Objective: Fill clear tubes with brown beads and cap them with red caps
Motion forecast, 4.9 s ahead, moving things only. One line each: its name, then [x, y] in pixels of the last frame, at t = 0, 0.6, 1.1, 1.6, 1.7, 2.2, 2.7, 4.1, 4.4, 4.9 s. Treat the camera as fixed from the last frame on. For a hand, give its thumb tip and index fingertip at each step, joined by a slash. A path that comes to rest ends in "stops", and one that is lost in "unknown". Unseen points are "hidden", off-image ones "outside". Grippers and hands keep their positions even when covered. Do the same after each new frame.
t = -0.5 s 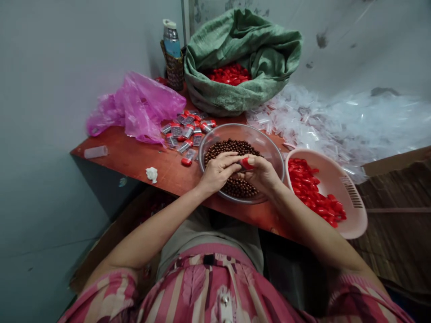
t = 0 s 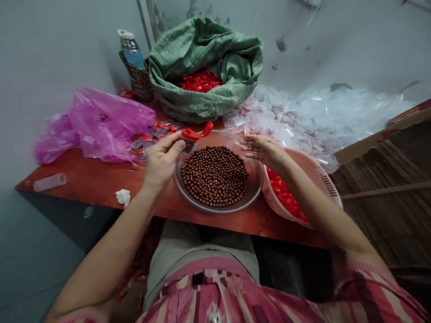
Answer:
clear plastic tube: [185, 144] [226, 169] [218, 160] hidden hidden hidden hidden hidden hidden hidden
red flip cap: [193, 135] [231, 163] [221, 153] hidden hidden hidden hidden hidden hidden hidden
clear plastic tube: hidden hidden hidden hidden hidden hidden [236, 158] [229, 172] [222, 183] [214, 187]
clear pinkish plastic tube: hidden hidden hidden hidden hidden hidden [225, 179] hidden [195, 165] [112, 237]
left hand: [190, 143]/[188, 134] [224, 167]/[228, 160] [212, 157]/[215, 150] [196, 159]/[198, 151] [196, 159]/[198, 154] [198, 161]/[200, 158] [231, 167]/[230, 153] [219, 173]/[217, 182] [182, 154]/[177, 170] [118, 236]/[113, 234]
right hand: [253, 140]/[246, 140] [232, 161]/[222, 164] [233, 147]/[222, 157] [279, 144]/[281, 143] [280, 149]/[280, 146] [271, 147]/[274, 145] [242, 154]/[243, 154] [229, 177]/[227, 180] [221, 190]/[212, 182] [216, 198]/[212, 181]

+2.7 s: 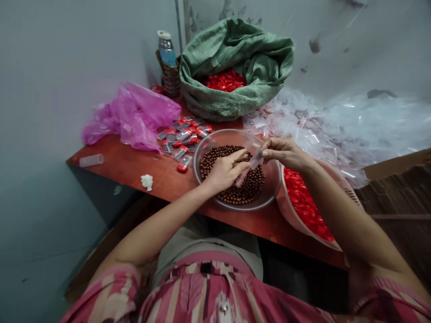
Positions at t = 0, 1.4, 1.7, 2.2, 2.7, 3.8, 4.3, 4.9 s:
clear plastic tube: [256, 158] [244, 172] [236, 181] [229, 184] [228, 185] [240, 176] [240, 177] [252, 184]
clear pinkish plastic tube: [242, 177] hidden [217, 159] [133, 216] hidden hidden hidden hidden
red flip cap: hidden hidden hidden hidden hidden hidden [315, 184] [266, 175]
left hand: [249, 165]/[250, 152] [235, 170]/[232, 180] [206, 147]/[199, 162] [138, 215]/[134, 214] [160, 204]/[157, 203] [246, 175]/[240, 170] [244, 176]/[241, 170] [249, 186]/[255, 182]
right hand: [263, 154]/[263, 154] [243, 177]/[241, 179] [234, 188]/[226, 179] [231, 194]/[227, 178] [229, 194]/[225, 176] [322, 182]/[318, 180] [315, 189]/[315, 185] [267, 187]/[262, 176]

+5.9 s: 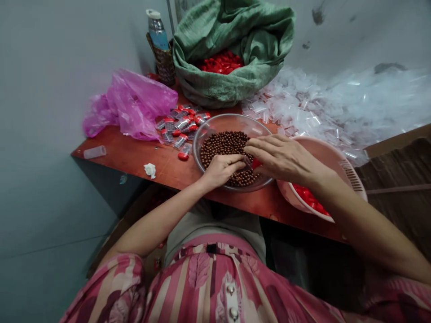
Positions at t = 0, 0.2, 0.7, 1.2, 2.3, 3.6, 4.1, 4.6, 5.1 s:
clear plastic tube: [246, 161] [242, 161] [234, 152] [231, 148] [243, 157] [228, 143] [202, 147] [178, 150] [178, 150]
red flip cap: [256, 162] [258, 155] [248, 158] hidden [248, 153] [233, 135] [203, 147] [177, 158] [177, 158]
left hand: [246, 165]/[250, 166] [242, 158]/[246, 157] [237, 147]/[237, 144] [232, 145]/[231, 140] [244, 158]/[248, 154] [228, 136]/[230, 129] [213, 143]/[215, 136] [217, 149]/[218, 145] [181, 161]/[174, 150]
right hand: [254, 165]/[243, 152] [251, 159]/[251, 142] [252, 158]/[251, 154] [239, 158]/[238, 156] [249, 162]/[243, 151] [257, 131]/[249, 131] [274, 131]/[276, 131] [268, 135]/[274, 131] [230, 163]/[232, 155]

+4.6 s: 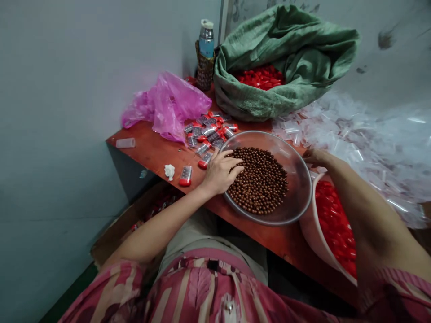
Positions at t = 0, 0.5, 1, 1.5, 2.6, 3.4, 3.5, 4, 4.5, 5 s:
clear plastic tube: hidden [256, 178] [261, 172] [249, 176] [273, 189] [274, 190] [269, 179] [269, 182] [268, 181] [264, 176]
red flip cap: hidden hidden hidden hidden hidden hidden hidden [363, 203] [285, 176] [271, 179]
left hand: [242, 167]/[243, 163] [203, 170]/[197, 157] [208, 155]/[208, 143] [236, 165]/[240, 150] [274, 193]/[276, 184] [273, 191]/[274, 183] [271, 189]/[273, 182] [275, 183]/[270, 173] [274, 172]/[276, 172] [272, 179]/[274, 168]
right hand: [298, 159]/[307, 158] [251, 183]/[254, 174] [265, 174]/[261, 173] [249, 183]/[244, 169] [277, 200]/[281, 191] [367, 207]/[361, 203] [366, 214]/[359, 211] [352, 203]/[352, 204] [294, 182]/[298, 179] [271, 187]/[269, 173]

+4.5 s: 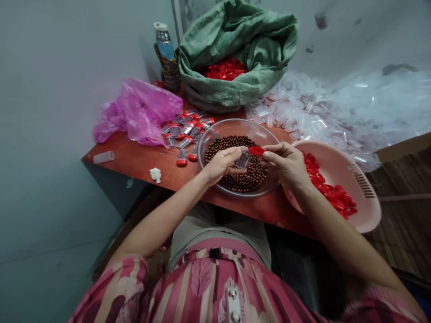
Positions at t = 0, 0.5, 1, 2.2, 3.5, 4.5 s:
red flip cap: [257, 151] [247, 156] [267, 151] [256, 163] [250, 152] [248, 156]
left hand: [244, 148]/[250, 150] [244, 155]/[247, 146] [245, 161]/[250, 148] [247, 160]/[250, 153] [243, 158]/[247, 148] [244, 161]/[244, 152]
right hand: [264, 153]/[268, 151] [248, 164]/[244, 152] [260, 151]/[259, 138] [254, 157]/[252, 146] [269, 153]/[265, 136] [250, 153]/[249, 155]

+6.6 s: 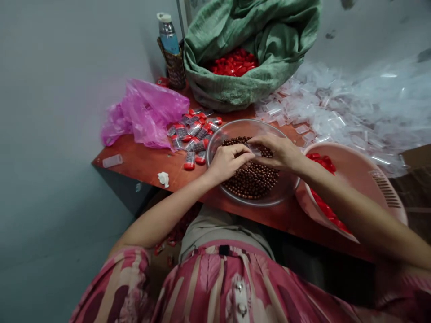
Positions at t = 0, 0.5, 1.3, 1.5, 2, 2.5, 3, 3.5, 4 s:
clear plastic tube: [253, 150] [229, 159] [255, 152] [260, 154] [256, 156] [258, 159] [260, 165] [256, 166] [255, 158]
red flip cap: hidden hidden hidden hidden hidden hidden [268, 161] [261, 163] [265, 152]
left hand: [253, 155]/[252, 158] [227, 144]/[230, 139] [262, 155]/[258, 148] [264, 157]/[259, 150] [261, 159]/[257, 150] [263, 163]/[262, 157] [262, 170]/[267, 164] [260, 168]/[267, 164] [258, 157]/[260, 150]
right hand: [253, 159]/[248, 146] [236, 168]/[226, 166] [282, 161]/[278, 149] [321, 154]/[315, 152] [333, 172]/[329, 169] [339, 161]/[338, 164] [271, 165]/[265, 156] [267, 167]/[258, 158] [286, 166]/[276, 153]

